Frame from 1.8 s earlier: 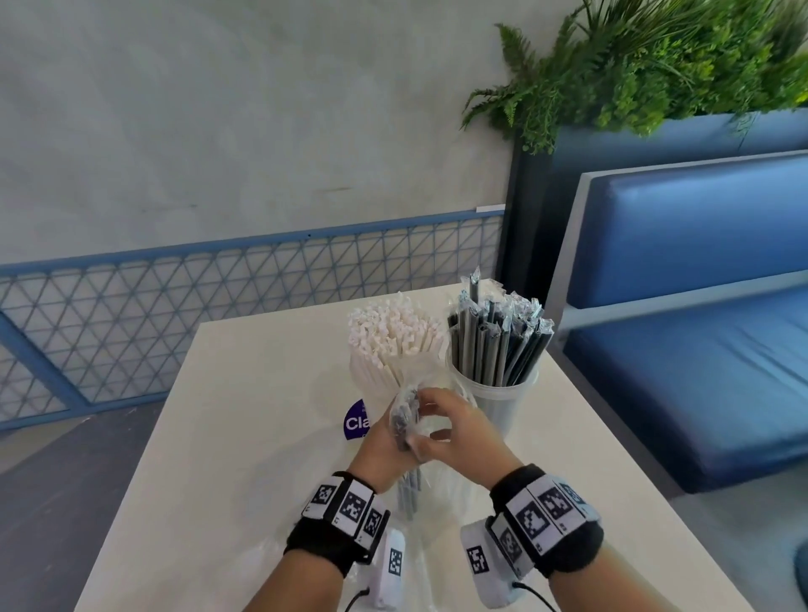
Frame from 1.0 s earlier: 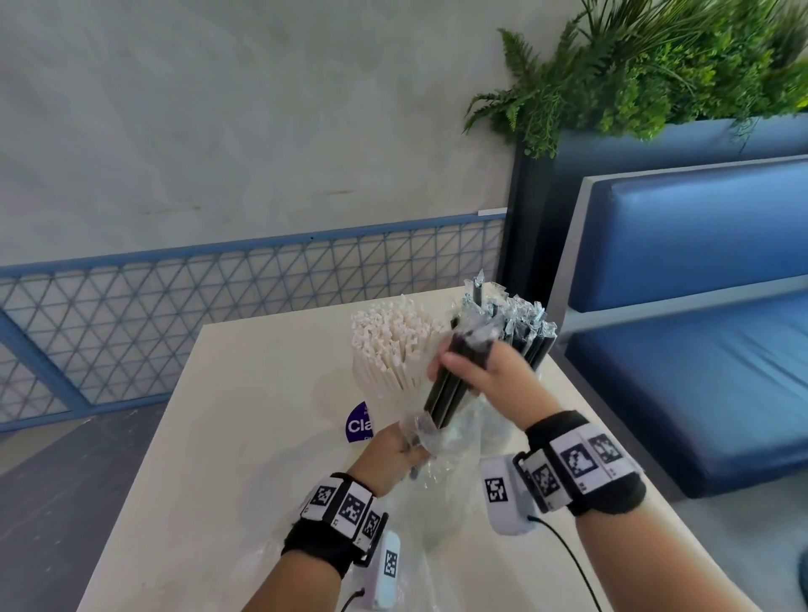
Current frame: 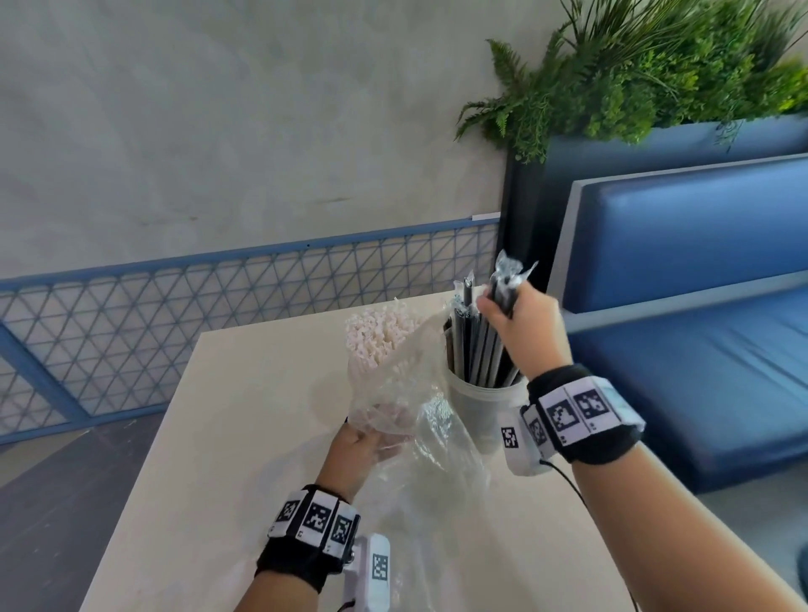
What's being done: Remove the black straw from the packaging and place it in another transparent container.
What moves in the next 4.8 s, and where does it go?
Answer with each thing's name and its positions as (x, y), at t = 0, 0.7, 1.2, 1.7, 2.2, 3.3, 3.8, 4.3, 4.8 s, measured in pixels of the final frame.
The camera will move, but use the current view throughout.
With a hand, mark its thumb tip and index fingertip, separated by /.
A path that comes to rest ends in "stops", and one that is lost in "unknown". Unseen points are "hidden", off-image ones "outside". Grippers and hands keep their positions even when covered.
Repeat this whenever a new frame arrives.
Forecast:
clear plastic packaging bag: (417, 423) (340, 414) (330, 487) (312, 539) (316, 557) (280, 536) (246, 532) stops
left hand: (384, 423)/(396, 410) (305, 428)/(339, 425) (256, 479)/(241, 480) (197, 592)/(192, 566) (180, 586)/(207, 573) (319, 578)/(279, 482) (382, 465)/(356, 415) (518, 383)/(454, 314) (501, 337)/(469, 303)
right hand: (477, 297)/(496, 303) (439, 445)/(447, 427) (392, 474)/(392, 456) (376, 537)/(400, 456) (352, 611)/(332, 553) (368, 573)/(379, 493) (431, 470)/(445, 453) (500, 379)/(519, 322) (496, 320)/(512, 291)

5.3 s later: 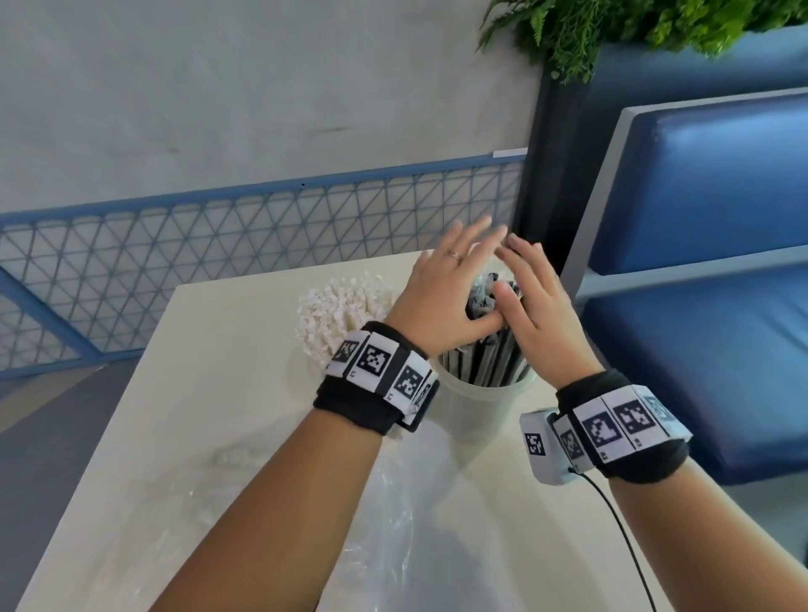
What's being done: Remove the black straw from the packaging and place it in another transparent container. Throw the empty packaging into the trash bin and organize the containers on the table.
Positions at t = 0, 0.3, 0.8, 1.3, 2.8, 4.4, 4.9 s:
clear plastic packaging bag: (202, 511) (202, 511) (202, 511) (202, 511) (270, 455) (420, 547) hidden
clear plastic packaging bag: (376, 536) (376, 536) (376, 536) (376, 536) (270, 518) hidden hidden
left hand: (505, 302)/(500, 223) (492, 297)/(472, 256) (487, 351)/(451, 288) (476, 375)/(422, 278) (214, 505)/(190, 473) (345, 555)/(335, 526) unknown
right hand: (496, 283)/(494, 245) (486, 300)/(504, 256) (468, 356)/(485, 283) (490, 347)/(538, 286) (281, 509)/(305, 473) (495, 525)/(466, 516) unknown

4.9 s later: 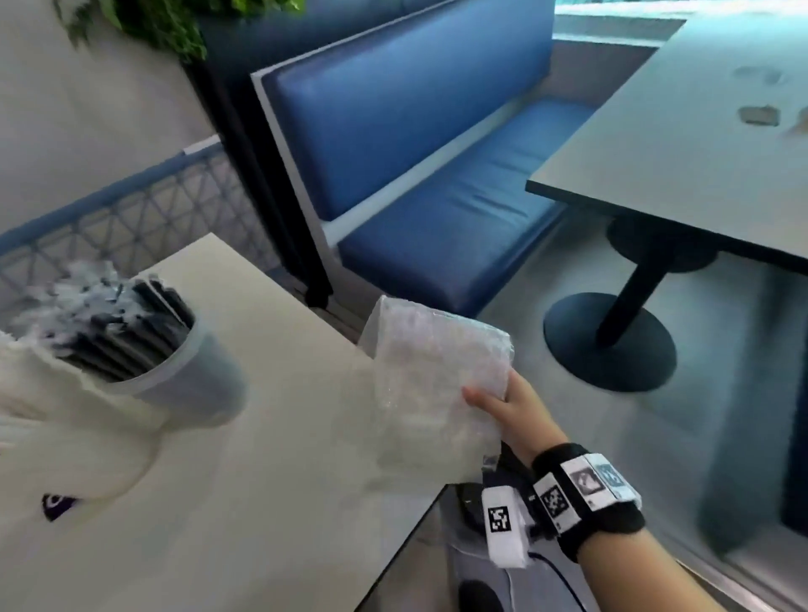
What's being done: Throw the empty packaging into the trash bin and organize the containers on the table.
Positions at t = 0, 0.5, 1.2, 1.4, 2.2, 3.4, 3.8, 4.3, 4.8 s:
clear container of white straws: (63, 423) (63, 423) (63, 423) (63, 423) (63, 423) (63, 423) (60, 417) outside outside
clear container of black straws: (158, 363) (158, 363) (158, 363) (158, 363) (158, 363) (158, 363) (158, 363) (68, 358) outside

